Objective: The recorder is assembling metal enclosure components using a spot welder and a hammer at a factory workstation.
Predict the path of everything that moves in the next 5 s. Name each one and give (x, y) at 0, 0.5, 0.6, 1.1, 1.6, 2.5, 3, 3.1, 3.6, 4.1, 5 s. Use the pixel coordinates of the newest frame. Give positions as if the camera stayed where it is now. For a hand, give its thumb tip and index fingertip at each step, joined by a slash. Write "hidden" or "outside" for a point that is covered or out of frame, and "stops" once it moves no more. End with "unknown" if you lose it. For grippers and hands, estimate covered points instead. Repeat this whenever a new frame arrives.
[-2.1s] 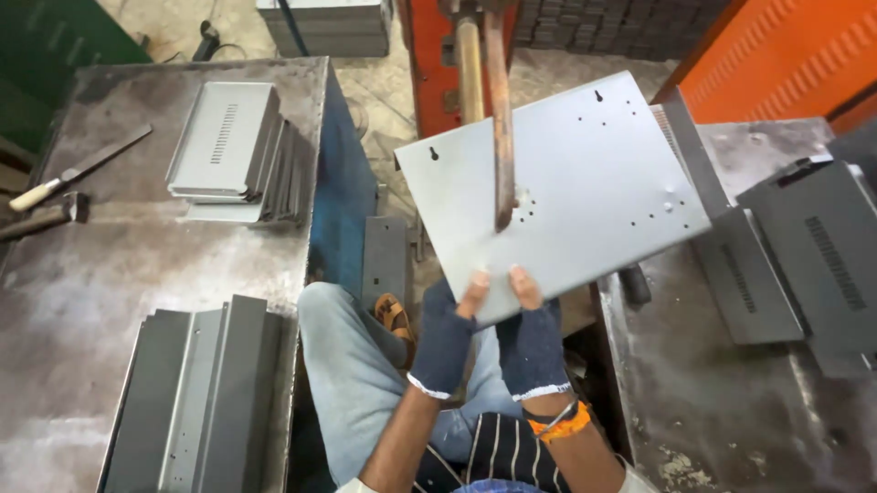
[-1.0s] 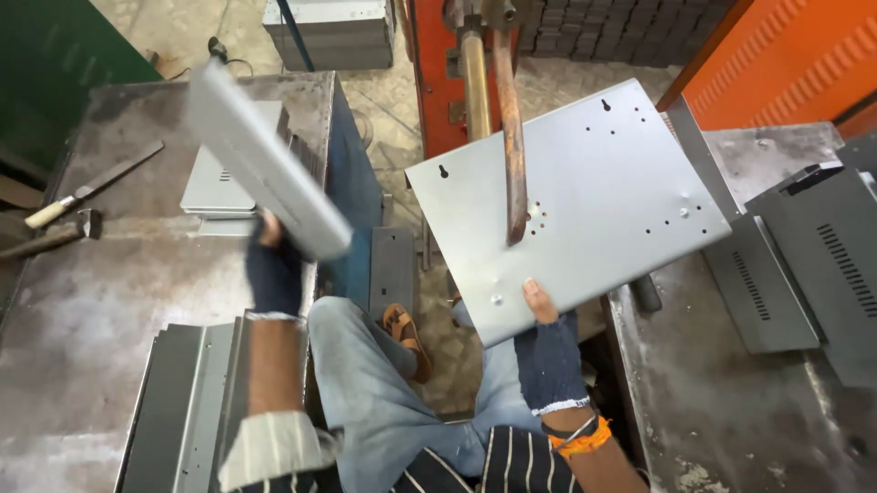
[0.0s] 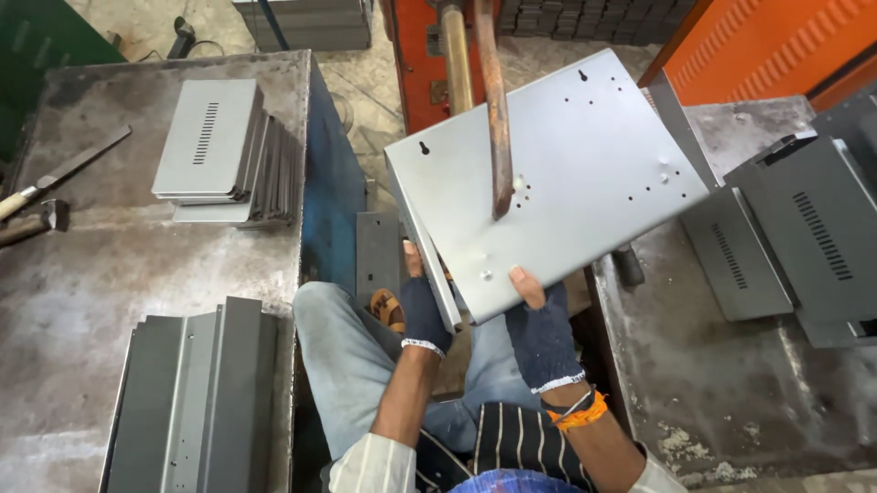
grey metal enclosure body: (545, 182) (540, 179) (542, 174) (541, 168) (566, 109) (560, 106) (556, 105) (559, 117) (520, 152) (522, 127) (525, 123)
vented grey end panel: (422, 246) (421, 240) (424, 233) (440, 196) (458, 157) (452, 152) (440, 174) (451, 186) (516, 264) (539, 235) (539, 233)
left hand: (408, 248)/(445, 261) (425, 275)/(438, 241) (448, 286)/(420, 228) (471, 276)/(420, 224) (502, 242)/(434, 162) (492, 238)/(439, 157) (483, 244)/(435, 172) (444, 230)/(423, 182) (422, 218)/(414, 175) (440, 219)/(447, 190) (435, 217)/(448, 196)
right hand: (513, 289)/(515, 268) (516, 274)/(518, 260) (520, 271)/(519, 261) (524, 256)/(526, 241) (539, 192)/(532, 180) (534, 193)/(527, 190) (538, 192)/(533, 175) (548, 206)/(547, 193) (589, 192)/(561, 184) (596, 151)/(573, 153) (601, 151)/(574, 152)

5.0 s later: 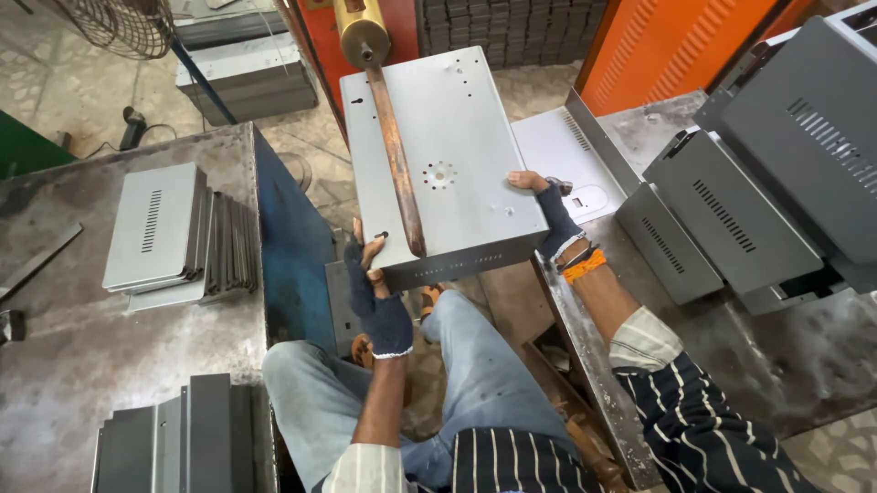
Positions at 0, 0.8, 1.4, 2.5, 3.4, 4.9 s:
grey metal enclosure body: (441, 164) (447, 161) (453, 159) (447, 158) (402, 169) (447, 258)
vented grey end panel: (460, 263) (468, 265) (473, 267) (475, 259) (416, 273) (409, 286)
left hand: (371, 264)/(382, 242) (374, 263)/(387, 242) (377, 265)/(393, 243) (399, 270)/(373, 236) (327, 282)/(342, 298) (401, 234)/(374, 226)
right hand: (517, 176)/(497, 180) (526, 179)/(506, 180) (529, 183)/(505, 184) (534, 171)/(506, 174) (482, 187)/(467, 189) (485, 201)/(509, 157)

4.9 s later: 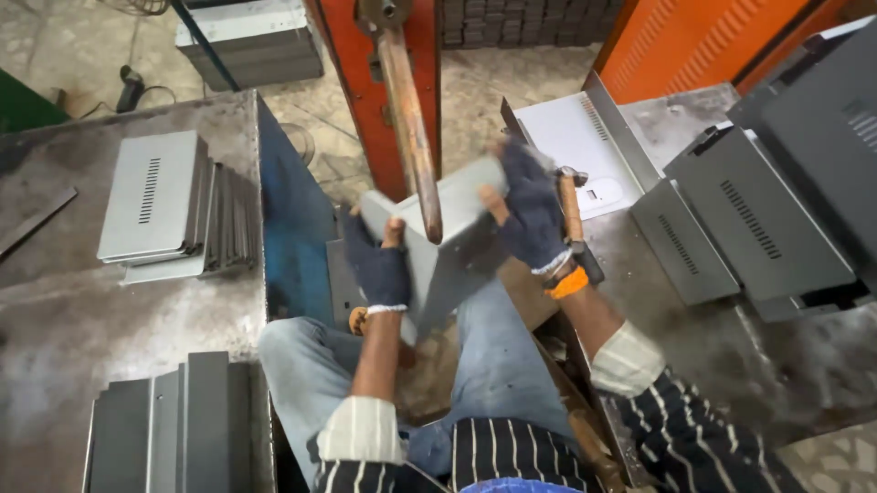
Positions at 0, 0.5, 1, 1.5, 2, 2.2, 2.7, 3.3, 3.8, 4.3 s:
grey metal enclosure body: (445, 240) (510, 183) (534, 180) (525, 166) (513, 153) (510, 153) (521, 167) (513, 308) (462, 310) (354, 279)
vented grey end panel: (404, 267) (409, 248) (417, 248) (413, 247) (401, 231) (399, 231) (412, 248) (385, 301) (458, 296) (486, 286)
left hand: (397, 213)/(370, 203) (421, 236)/(391, 188) (427, 246)/(402, 194) (419, 248)/(383, 193) (408, 221)/(383, 178) (405, 218)/(388, 181) (341, 211)/(396, 197) (297, 289)/(332, 261) (343, 265)/(362, 268) (419, 232)/(397, 251)
right hand: (488, 181)/(514, 135) (435, 169)/(462, 187) (442, 177)/(473, 191) (456, 212)/(469, 203) (420, 156)/(450, 167) (435, 171)/(447, 173) (435, 179)/(464, 192) (479, 241)/(509, 279) (521, 225)/(512, 237) (539, 241)/(532, 227)

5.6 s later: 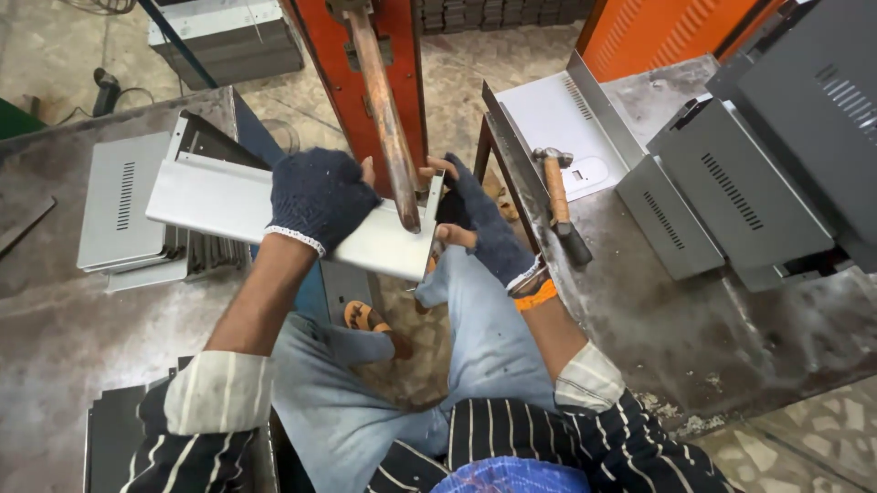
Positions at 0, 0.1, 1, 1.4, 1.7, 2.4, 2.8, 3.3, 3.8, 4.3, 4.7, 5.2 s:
grey metal enclosure body: (290, 208) (289, 207) (275, 218) (274, 216) (276, 217) (283, 221) (283, 197) (289, 206) (414, 366) outside outside outside
vented grey end panel: (432, 219) (432, 218) (427, 231) (425, 234) (424, 231) (430, 227) (431, 206) (430, 216) (540, 311) (854, 200) outside outside
left hand: (372, 164)/(351, 188) (371, 165)/(351, 191) (359, 175)/(339, 199) (360, 178)/(342, 208) (356, 174)/(336, 197) (362, 181)/(342, 201) (361, 168)/(347, 172) (367, 180)/(352, 183) (486, 293)/(457, 323) outside outside outside
right hand: (435, 234)/(435, 157) (431, 236)/(425, 159) (420, 239)/(427, 168) (418, 242)/(421, 186) (414, 243)/(419, 179) (415, 238)/(408, 182) (428, 185)/(414, 156) (433, 199)/(427, 166) (547, 238)/(517, 259) outside outside outside

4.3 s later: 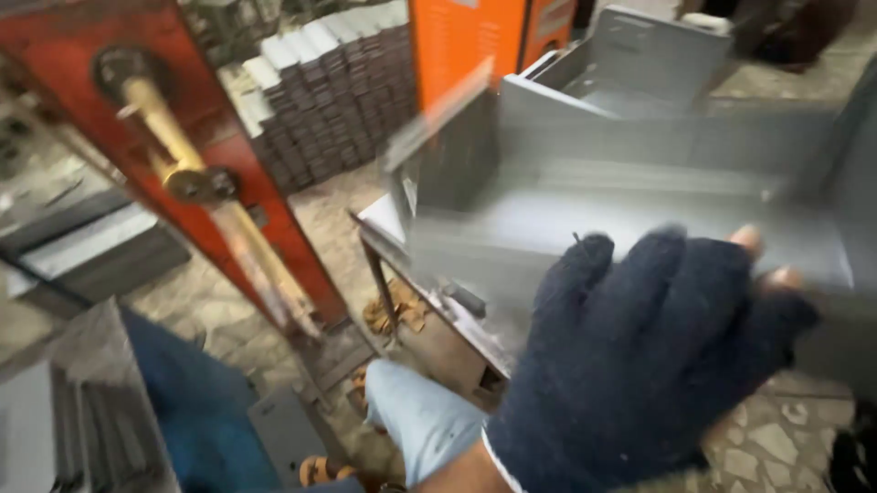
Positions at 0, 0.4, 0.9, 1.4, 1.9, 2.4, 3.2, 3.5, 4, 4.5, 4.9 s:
grey metal enclosure body: (617, 219) (631, 33) (656, 31) (661, 22) (684, 7) stops
vented grey end panel: (603, 194) (717, 74) (699, 103) (690, 85) (694, 80) hidden hidden hidden hidden hidden hidden
stack of grey vented enclosures: (589, 89) (589, 89) (589, 89) (589, 89) (589, 89) (561, 145) (564, 158) (555, 145) (542, 135) (545, 151) (545, 151)
white flanged metal tray: (391, 219) (391, 219) (391, 219) (391, 219) (391, 219) (391, 219) (391, 219) (391, 219) (391, 219) (391, 219) (427, 208)
left hand: (763, 377)/(751, 281) (589, 186)/(590, 121) (604, 165)/(585, 101) (583, 179)/(545, 123) (513, 221)/(515, 241) (547, 220)/(525, 226) (562, 226)/(535, 207) (542, 222)/(514, 207) (523, 225)/(492, 212) (428, 246)/(388, 235) (427, 264)/(415, 262)
right hand: (560, 127)/(562, 158) outside/(706, 12) (776, 13)/(750, 36) (744, 82)/(771, 58) (551, 284)/(605, 249) (541, 267)/(564, 269) (557, 243)/(609, 231) (546, 229)/(579, 216) (542, 208)/(606, 200) (527, 254)/(554, 240) (513, 277)/(546, 257)

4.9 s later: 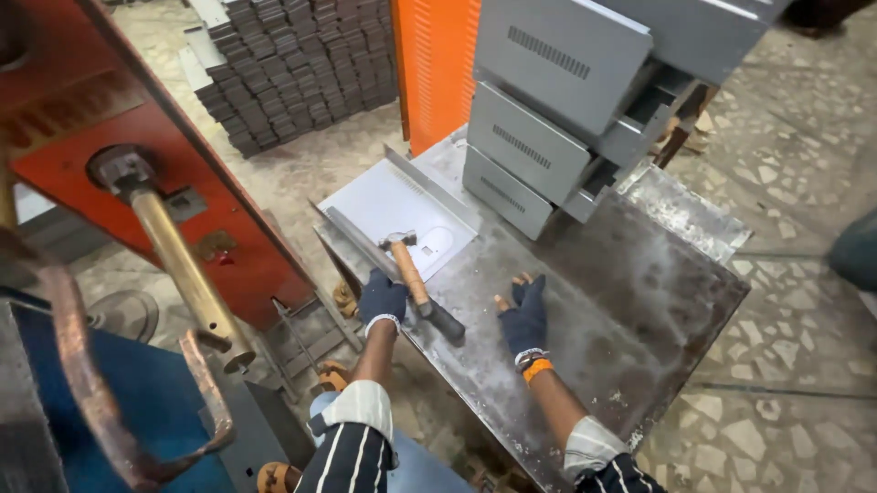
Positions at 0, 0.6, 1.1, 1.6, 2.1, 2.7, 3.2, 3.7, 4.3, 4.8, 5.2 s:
grey metal enclosure body: hidden hidden outside outside outside (151, 385) (210, 434) (212, 412) (242, 376) (221, 399) (211, 410)
white flanged metal tray: (397, 219) (374, 235) (323, 287) stops
left hand: (400, 284)/(386, 282) (366, 326)/(363, 329) outside outside outside outside outside outside outside outside outside
right hand: (497, 298)/(534, 273) (392, 346)/(396, 316) outside outside outside (335, 492)/(307, 487) outside/(266, 478) outside/(267, 475) outside/(292, 467) outside/(273, 478) (272, 492)/(271, 467)

